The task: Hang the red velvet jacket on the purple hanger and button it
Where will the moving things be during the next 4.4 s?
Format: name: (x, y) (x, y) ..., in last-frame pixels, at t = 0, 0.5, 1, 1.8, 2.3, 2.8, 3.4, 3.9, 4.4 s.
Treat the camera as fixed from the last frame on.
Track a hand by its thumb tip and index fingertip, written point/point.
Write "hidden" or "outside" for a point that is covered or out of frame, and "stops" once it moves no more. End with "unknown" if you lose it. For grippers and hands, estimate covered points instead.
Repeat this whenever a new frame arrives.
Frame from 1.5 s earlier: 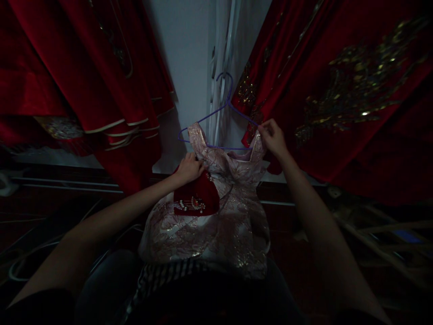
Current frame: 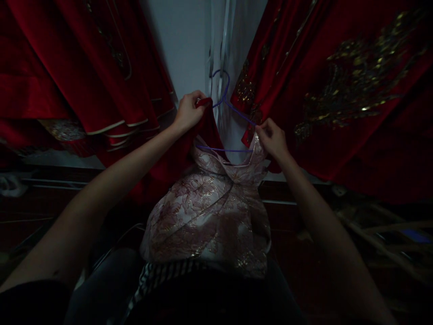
red velvet jacket: (189, 140) (190, 149) (196, 145) (210, 142) (215, 139) (218, 141) (219, 142) stops
purple hanger: (223, 113) (221, 112) (219, 112) (221, 110) (222, 106) (221, 104) stops
left hand: (202, 101)/(200, 102) (196, 116)/(196, 120) (198, 128)/(193, 131) (204, 133)/(199, 134) (209, 135)/(205, 137) (207, 134)/(204, 136) (207, 135)/(204, 137) (209, 140)/(210, 141) (212, 146)/(211, 145)
right hand: (257, 125)/(257, 128) (223, 140)/(226, 145) (225, 125)/(233, 125) (269, 149)/(270, 137) (281, 134)/(281, 125) (239, 150)/(245, 145) (238, 135)/(245, 127) (229, 143)/(232, 142) (224, 147)/(223, 145)

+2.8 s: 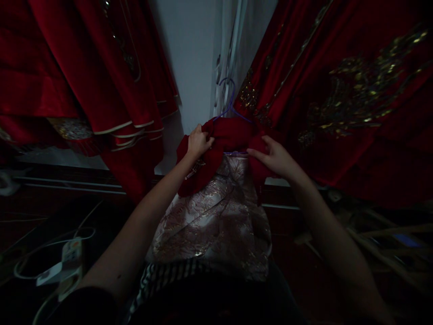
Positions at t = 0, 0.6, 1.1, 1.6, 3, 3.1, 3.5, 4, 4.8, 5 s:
left hand: (212, 137)/(209, 139) (212, 139)/(209, 141) (214, 143)/(215, 144) (218, 149)/(216, 148) (223, 155)/(221, 154) (223, 155)/(221, 154) (223, 156)/(224, 155) (226, 153)/(226, 153) (210, 169)/(209, 165) (208, 169)/(203, 164)
right hand: (246, 155)/(250, 149) (242, 139)/(249, 132) (234, 147)/(237, 146) (230, 151)/(228, 148) (227, 150)/(224, 147) (226, 151)/(225, 147) (227, 153)/(228, 147) (222, 170)/(231, 158) (235, 177)/(235, 167) (222, 176)/(221, 171)

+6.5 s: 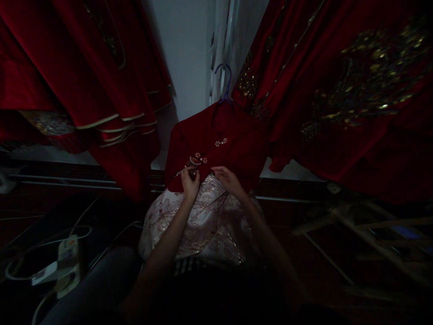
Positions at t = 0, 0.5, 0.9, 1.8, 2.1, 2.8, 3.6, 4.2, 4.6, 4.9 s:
left hand: (198, 170)/(196, 167) (200, 179)/(197, 174) (194, 179)/(193, 176) (204, 183)/(202, 184) (204, 184)/(203, 185) (204, 183)/(203, 182) stops
right hand: (215, 172)/(212, 169) (221, 179)/(222, 174) (223, 179)/(226, 176) (211, 182)/(210, 179) (210, 183)/(208, 178) (210, 183)/(208, 178) (211, 183)/(208, 178) (210, 183)/(209, 181) stops

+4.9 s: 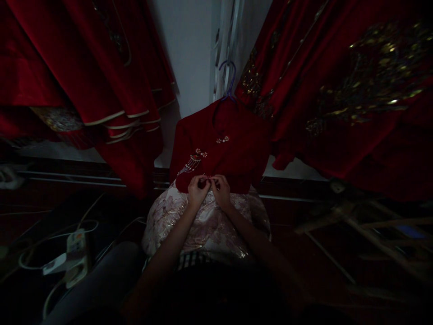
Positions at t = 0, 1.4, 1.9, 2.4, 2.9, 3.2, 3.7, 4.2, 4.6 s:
left hand: (207, 182)/(206, 178) (207, 181)/(207, 179) (201, 180)/(200, 177) (209, 180)/(208, 178) (209, 180)/(207, 178) (209, 180)/(208, 179) (204, 160)/(205, 162) (205, 155)/(205, 157) (218, 147)/(217, 147)
right hand: (213, 181)/(210, 180) (211, 178)/(212, 178) (221, 178)/(220, 177) (217, 179)/(215, 175) (216, 181)/(213, 177) (216, 182)/(212, 175) (217, 182)/(218, 177) (216, 181)/(217, 177) (217, 185)/(220, 182)

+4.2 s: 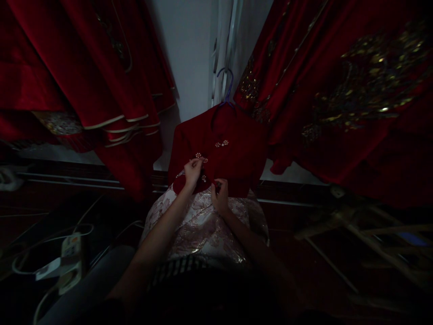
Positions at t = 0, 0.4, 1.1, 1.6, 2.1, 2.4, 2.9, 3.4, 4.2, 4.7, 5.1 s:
red velvet jacket: (219, 149) (220, 150) (220, 152) (218, 152) (216, 150) (219, 133) (216, 131) (204, 154) (182, 194) stops
pink brocade dress: (206, 223) (206, 223) (206, 223) (206, 223) (206, 223) (206, 223) (206, 223) (207, 214) (216, 212) (213, 214) (214, 220)
purple hanger: (227, 99) (227, 99) (227, 99) (227, 99) (227, 99) (227, 99) (227, 99) (225, 110) stops
left hand: (203, 158)/(203, 160) (216, 151)/(215, 150) (224, 145)/(223, 143) (224, 144)/(226, 146) (212, 143)/(209, 127) (191, 138)/(177, 121) (178, 125)/(178, 127) unknown
right hand: (214, 185)/(215, 181) (215, 188)/(218, 186) (212, 188)/(216, 185) (211, 188)/(215, 183) (217, 151)/(219, 145) (223, 130)/(238, 131) (256, 121)/(261, 125) (258, 122)/(259, 135) (263, 126)/(263, 126) (274, 144)/(272, 143) (266, 142)/(264, 142)

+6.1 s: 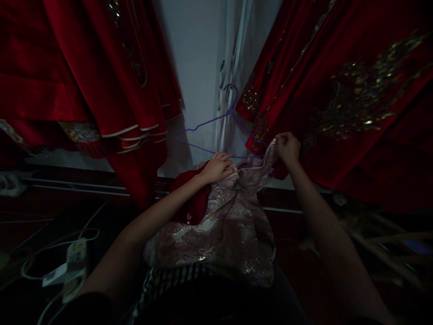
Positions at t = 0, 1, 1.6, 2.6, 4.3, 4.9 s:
red velvet jacket: (191, 200) (191, 200) (191, 200) (189, 194) (198, 154) (195, 154)
pink brocade dress: (221, 222) (221, 220) (216, 215) (219, 215) (217, 218) (217, 218)
left hand: (233, 170)/(234, 169) (222, 150)/(223, 151) (181, 147)/(184, 149) (191, 181)/(191, 181) (206, 126)/(205, 132) (204, 128)/(201, 134)
right hand: (278, 137)/(277, 137) (261, 133)/(260, 132) (265, 129)/(265, 130) (262, 131)/(263, 132) (225, 149)/(227, 147) (219, 149)/(225, 151)

